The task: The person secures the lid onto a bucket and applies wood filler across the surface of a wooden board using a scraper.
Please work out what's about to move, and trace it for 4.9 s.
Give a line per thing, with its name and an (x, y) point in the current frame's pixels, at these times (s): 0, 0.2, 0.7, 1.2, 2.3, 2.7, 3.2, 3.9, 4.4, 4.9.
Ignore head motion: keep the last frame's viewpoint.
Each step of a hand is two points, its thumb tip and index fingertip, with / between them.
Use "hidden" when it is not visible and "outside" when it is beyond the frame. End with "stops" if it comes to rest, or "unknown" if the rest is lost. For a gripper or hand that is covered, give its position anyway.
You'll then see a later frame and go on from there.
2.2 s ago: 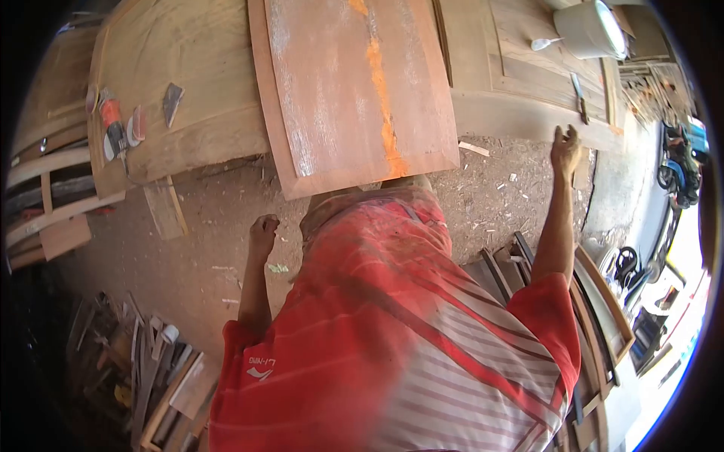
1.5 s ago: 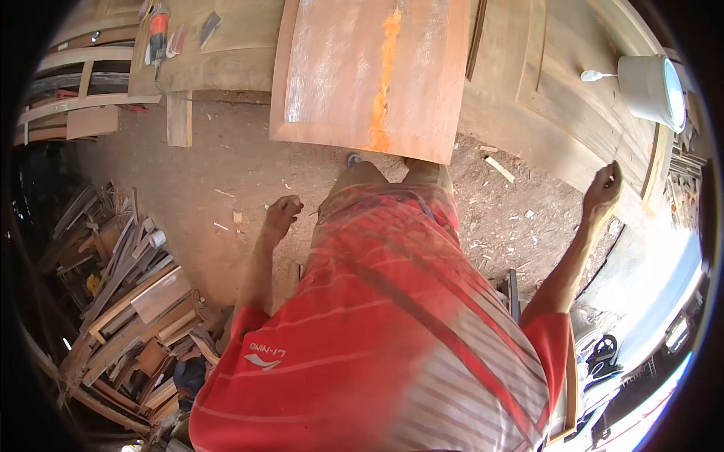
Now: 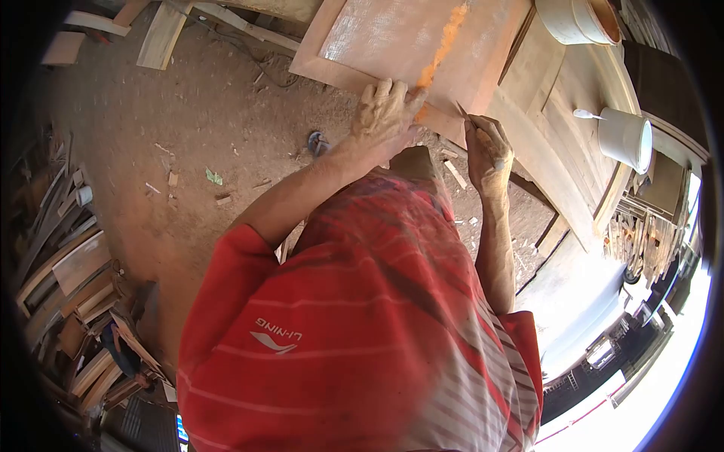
metal scraper with wooden handle: (469, 120) (472, 122) (461, 126) (436, 126) (424, 130) (451, 132) (467, 149) (441, 117) (431, 109) (430, 102)
left hand: (416, 126)/(423, 90) (414, 123)/(424, 89) (406, 128)/(416, 98) (348, 99)/(348, 104) (338, 71)/(345, 70) (388, 117)/(382, 112) (420, 132)/(424, 93) (356, 127)/(348, 114) (317, 74)/(318, 77) (319, 74)/(322, 78)
right hand: (468, 125)/(469, 118) (471, 126)/(472, 121) (459, 131)/(460, 125) (439, 129)/(431, 110) (423, 127)/(417, 112) (445, 134)/(445, 124) (473, 153)/(474, 133) (435, 115)/(442, 97) (432, 121)/(436, 100) (436, 122)/(435, 99)

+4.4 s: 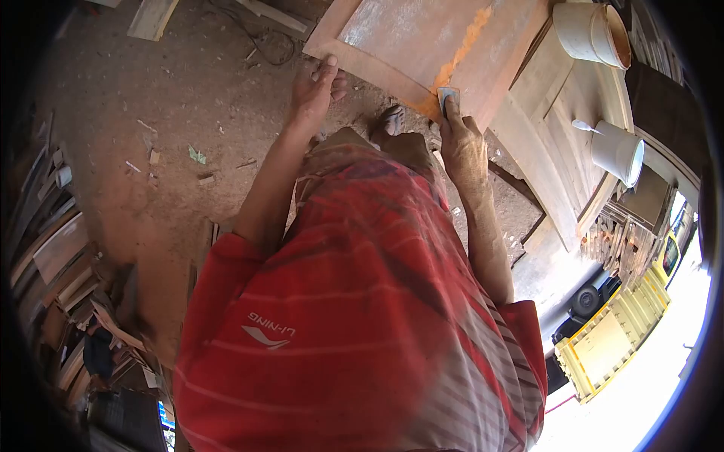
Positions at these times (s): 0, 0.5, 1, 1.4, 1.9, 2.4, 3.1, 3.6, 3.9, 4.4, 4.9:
metal scraper with wooden handle: (449, 108) (450, 102) (456, 141) (447, 147) (458, 155) (487, 153) (487, 137) (492, 132) (498, 108) (436, 110) (432, 104)
left hand: (334, 58)/(331, 61) (336, 58)/(335, 62) (335, 57)/(335, 64) (336, 58)/(334, 65) (429, 123)/(420, 95) (450, 128)/(450, 92) (458, 125)/(454, 88) (457, 128)/(450, 92) (417, 112)/(405, 84) (336, 33)/(309, 12) (343, 36)/(325, 20)
right hand: (447, 120)/(453, 99) (452, 122)/(452, 98) (459, 144)/(452, 131) (445, 159)/(453, 139) (465, 171)/(466, 149) (492, 164)/(490, 146) (489, 148)/(485, 131) (495, 144)/(491, 123) (502, 126)/(500, 99) (432, 134)/(440, 110) (426, 120)/(436, 101)

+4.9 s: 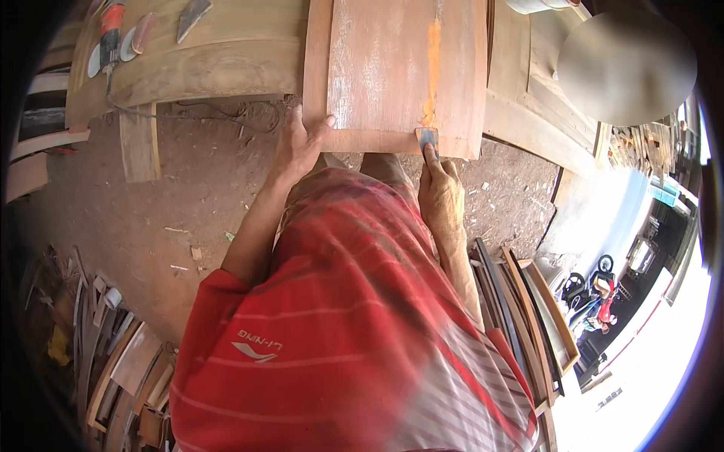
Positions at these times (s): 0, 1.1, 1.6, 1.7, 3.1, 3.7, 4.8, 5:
metal scraper with wooden handle: (429, 147) (436, 62) (439, 13) (438, 13) outside outside outside outside
right hand: (429, 164)/(431, 142) (438, 78)/(440, 63) (441, 21)/(437, 11) (440, 24)/(437, 14) outside outside (440, 1)/outside (439, 2)/outside

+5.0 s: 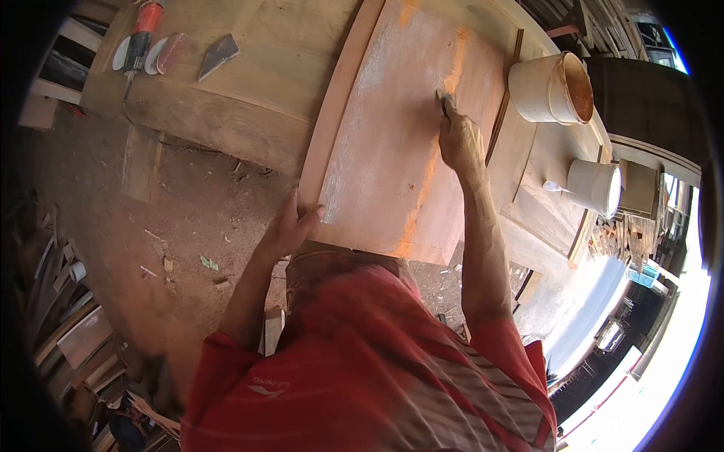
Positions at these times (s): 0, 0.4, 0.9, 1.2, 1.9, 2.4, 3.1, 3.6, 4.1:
metal scraper with wooden handle: (447, 105) (452, 82) (470, 38) (464, 64) (424, 209) (415, 221) (402, 257) (381, 298) (386, 259)
right hand: (451, 113)/(447, 95) (454, 99)/(449, 86) (474, 39)/(477, 35) (475, 72)/(481, 76) (440, 222)/(427, 203) (419, 247)/(418, 230) (396, 275)/(407, 258) (385, 302)/(381, 288) (401, 281)/(387, 261)

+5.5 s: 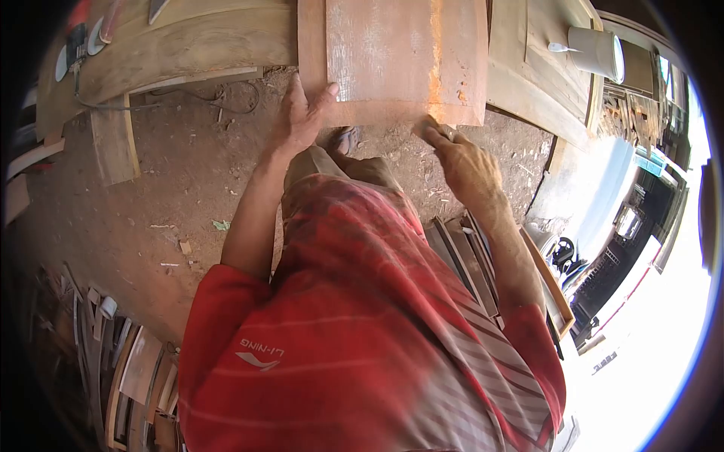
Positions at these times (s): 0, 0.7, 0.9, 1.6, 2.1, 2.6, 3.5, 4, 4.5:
metal scraper with wooden handle: (432, 131) (468, 94) (466, 89) (439, 39) (432, 20) outside outside outside outside
left hand: (331, 86)/(308, 71) (334, 86)/(313, 72) (334, 85)/(315, 75) (334, 83)/(317, 72) (343, 102)/(309, 82) (339, 96)/(312, 86) stops
right hand: (443, 153)/(434, 135) (475, 112)/(472, 103) (475, 100)/(469, 88) (458, 57)/(434, 41) (449, 40)/(438, 17) outside outside outside outside

